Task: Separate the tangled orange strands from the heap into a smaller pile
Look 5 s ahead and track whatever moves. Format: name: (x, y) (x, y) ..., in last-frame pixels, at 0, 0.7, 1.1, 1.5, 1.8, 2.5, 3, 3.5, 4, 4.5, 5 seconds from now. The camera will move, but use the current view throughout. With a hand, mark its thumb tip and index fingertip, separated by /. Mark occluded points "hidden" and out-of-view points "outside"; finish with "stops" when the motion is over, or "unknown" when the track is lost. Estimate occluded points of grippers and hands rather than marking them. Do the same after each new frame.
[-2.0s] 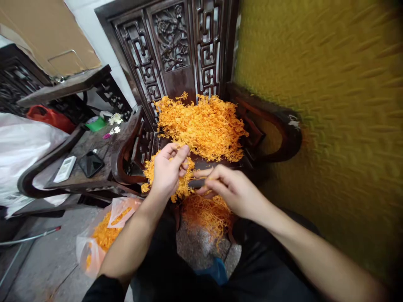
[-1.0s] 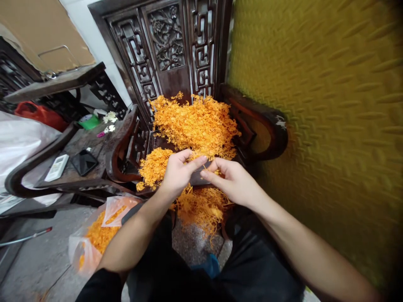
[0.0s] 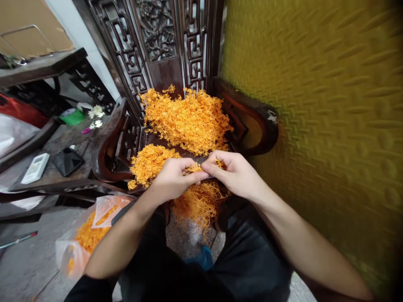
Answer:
orange branching sprig: (194, 169) (189, 167) (188, 166) (186, 176) (187, 170) (189, 168) (191, 171) (173, 167) (184, 164) stops
bunch of orange tufts: hidden (247, 134) hidden hidden hidden hidden (220, 159) (252, 141) (225, 160) (224, 159) (214, 159)
left hand: (210, 173)/(199, 182) (206, 168)/(197, 177) (180, 158)/(194, 141) (201, 161)/(201, 153) (201, 149)/(195, 150) (196, 135)/(188, 136) (202, 155)/(193, 155) (186, 149)/(178, 155) (191, 146)/(182, 155) (197, 156)/(187, 154) (205, 168)/(200, 161)
right hand: (203, 158)/(207, 166) (248, 124)/(244, 136) (205, 153)/(197, 153) (190, 165)/(195, 175) (192, 165)/(199, 180) (199, 161)/(192, 158) (204, 153)/(208, 160) (246, 125)/(248, 136) (217, 150)/(219, 150) (207, 157)/(202, 153) (202, 156)/(202, 164)

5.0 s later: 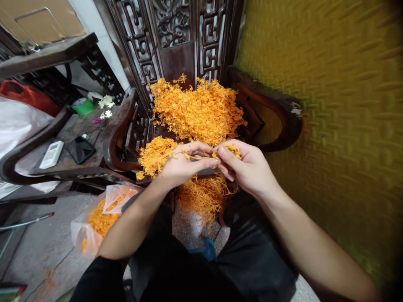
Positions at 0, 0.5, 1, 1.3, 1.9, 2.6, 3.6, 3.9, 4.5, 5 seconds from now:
orange branching sprig: (198, 158) (198, 165) (190, 168) (198, 168) (201, 162) (195, 160) (188, 158) (191, 159) (190, 159) (175, 148)
bunch of orange tufts: (231, 153) (238, 154) (274, 133) (243, 151) (232, 156) (237, 156) (252, 149) (228, 162) (225, 165) (223, 173)
left hand: (220, 161)/(215, 154) (207, 150)/(202, 154) (204, 150)/(194, 152) (204, 146)/(194, 150) (221, 171)/(208, 144) (215, 164)/(207, 159) (196, 139)/(188, 140) (207, 141)/(201, 144) (209, 135)/(197, 137) (169, 111)/(161, 120)
right hand: (218, 149)/(216, 158) (225, 146)/(219, 139) (246, 132)/(249, 141) (226, 148)/(220, 145) (213, 152)/(216, 158) (219, 156)/(210, 155) (227, 143)/(226, 150) (205, 159)/(205, 143) (208, 157)/(211, 163) (208, 174)/(208, 179)

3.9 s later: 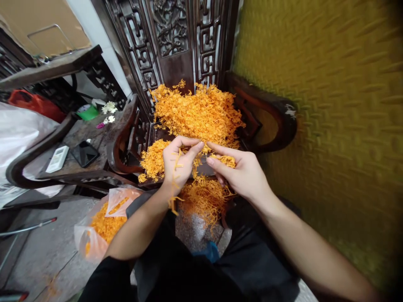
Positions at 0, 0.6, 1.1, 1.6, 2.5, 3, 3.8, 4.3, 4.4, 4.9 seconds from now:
orange branching sprig: (192, 159) (191, 159) (176, 149) (177, 163) (174, 161) (195, 159) (203, 162) (201, 185) (207, 187) (207, 185)
bunch of orange tufts: (227, 161) (224, 164) (222, 171) (229, 165) (227, 163) (247, 149) (240, 154) (229, 161) (230, 161) (224, 163)
left hand: (206, 142)/(201, 145) (208, 136)/(197, 139) (170, 115)/(163, 123) (162, 127)/(159, 137) (188, 147)/(180, 146) (182, 147)/(188, 137) (213, 158)/(212, 141) (221, 167)/(214, 165) (221, 167)/(213, 169) (205, 164)/(208, 146)
right hand: (205, 159)/(205, 145) (208, 157)/(211, 163) (207, 172)/(208, 178) (213, 162)/(205, 162) (206, 160)/(209, 164) (234, 148)/(233, 149) (226, 152)/(225, 150) (211, 161)/(209, 153) (208, 161)/(211, 161) (206, 165)/(204, 150)

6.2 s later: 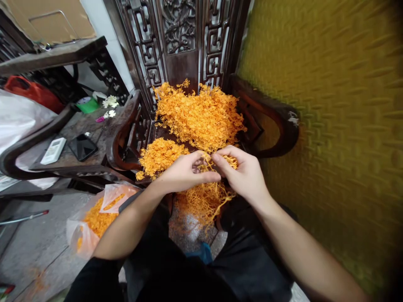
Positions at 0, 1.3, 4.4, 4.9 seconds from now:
bunch of orange tufts: (230, 162) (220, 173) hidden hidden
left hand: (221, 175)/(214, 168) (208, 175)/(204, 137) unknown
right hand: (212, 156)/(212, 161) (202, 172)/(203, 172) (156, 157)/(152, 148) (161, 160)/(152, 144)

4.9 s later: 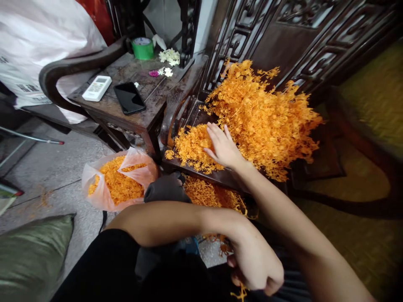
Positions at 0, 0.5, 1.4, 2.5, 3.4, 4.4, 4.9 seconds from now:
orange branching sprig: hidden hidden (311, 224) (299, 180) (308, 193) (257, 169) (244, 162)
right hand: (204, 149)/(205, 127) (206, 146)/(217, 119) (314, 192)/(290, 180) (313, 192)/(308, 191) outside unknown

